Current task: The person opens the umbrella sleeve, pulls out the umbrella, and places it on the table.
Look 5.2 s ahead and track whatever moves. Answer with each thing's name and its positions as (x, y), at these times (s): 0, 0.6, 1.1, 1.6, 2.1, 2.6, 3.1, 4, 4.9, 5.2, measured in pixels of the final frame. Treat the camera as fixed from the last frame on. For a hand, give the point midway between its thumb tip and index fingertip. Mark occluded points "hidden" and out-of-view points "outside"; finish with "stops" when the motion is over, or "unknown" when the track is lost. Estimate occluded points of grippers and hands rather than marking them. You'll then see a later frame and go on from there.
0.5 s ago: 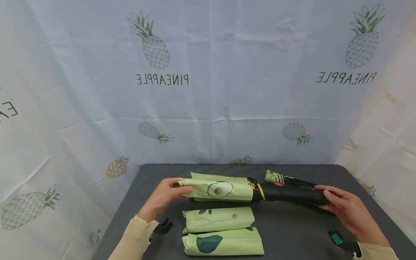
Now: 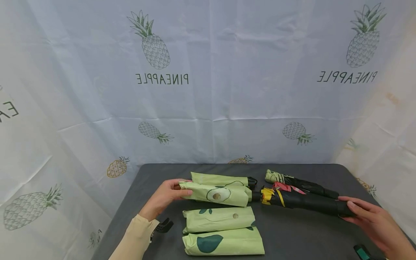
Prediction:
green avocado-print umbrella sleeve: (214, 194) (217, 205) (216, 204) (217, 200) stops
black folded umbrella with yellow tip: (307, 202) (320, 210) (315, 212) stops
green avocado-print umbrella sleeve: (243, 190) (243, 190) (243, 190) (243, 190) (243, 190) (214, 186) (217, 172) (219, 172) stops
black folded umbrella with green striped tip: (255, 196) (255, 196) (255, 196) (255, 196) (255, 196) (255, 192) (258, 180) stops
left hand: (191, 190) (197, 207) (198, 204) (188, 190) (192, 198) (192, 200) (191, 187) (193, 184) stops
right hand: (344, 202) (360, 214) (353, 223) (330, 192) (253, 195) (252, 197) (254, 185) stops

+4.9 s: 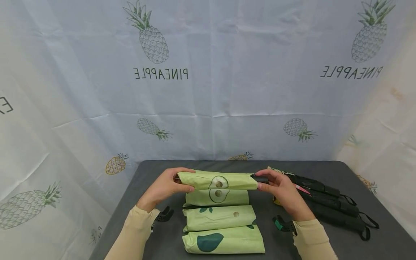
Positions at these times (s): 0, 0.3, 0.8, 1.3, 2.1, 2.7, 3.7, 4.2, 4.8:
right hand: (258, 181) (258, 181) (258, 181) (258, 180) (261, 179) (264, 179) (275, 180) (283, 179) (290, 179)

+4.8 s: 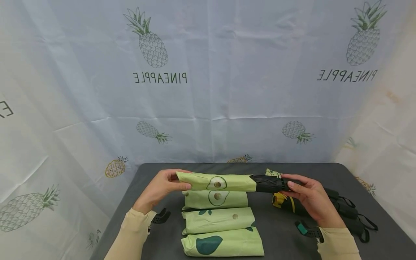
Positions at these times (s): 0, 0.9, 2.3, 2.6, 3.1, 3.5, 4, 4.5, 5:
green avocado-print umbrella sleeve: (216, 182) (215, 182) (217, 202) (215, 206) stops
black folded umbrella with green striped tip: (265, 184) (265, 183) (302, 209) (303, 215) (306, 220) (325, 229) stops
green avocado-print umbrella sleeve: hidden hidden (219, 181) (219, 181) (219, 181) (219, 181) (219, 181) (219, 181) (213, 171)
black folded umbrella with orange trim: hidden hidden (252, 182) (252, 182) (252, 182) (252, 182) (252, 182) (250, 182) (249, 170)
left hand: (190, 182) (188, 182) (194, 201) (192, 209) (190, 204) (182, 186) (191, 180) (194, 188) (190, 174)
right hand: (287, 180) (294, 179) (342, 212) (341, 220) (347, 237) (341, 232) (257, 181) (250, 185) (247, 174)

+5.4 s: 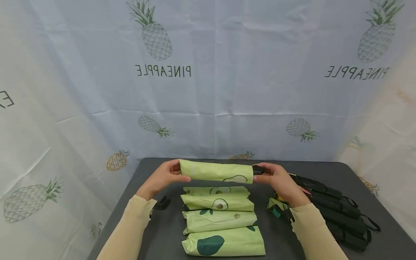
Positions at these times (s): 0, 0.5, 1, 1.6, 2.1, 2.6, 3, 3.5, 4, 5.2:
black folded umbrella with orange trim: (258, 170) (261, 175) (262, 176) (264, 179) (264, 178) (264, 179) (263, 178) (263, 178) (262, 178) (260, 177)
right hand: (254, 172) (257, 177) (256, 177) (256, 179) (260, 179) (262, 177) (264, 176) (266, 174) (269, 173) (276, 172)

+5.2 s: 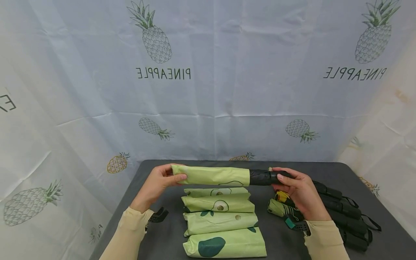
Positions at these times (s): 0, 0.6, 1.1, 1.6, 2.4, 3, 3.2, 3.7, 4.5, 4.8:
green avocado-print umbrella sleeve: (211, 176) (210, 175) (209, 175) (209, 175) (207, 174) (206, 174) (206, 173) (206, 173) stops
right hand: (276, 172) (278, 172) (279, 172) (280, 172) (285, 171) (288, 171) (289, 171) (291, 171) (297, 171) (298, 171)

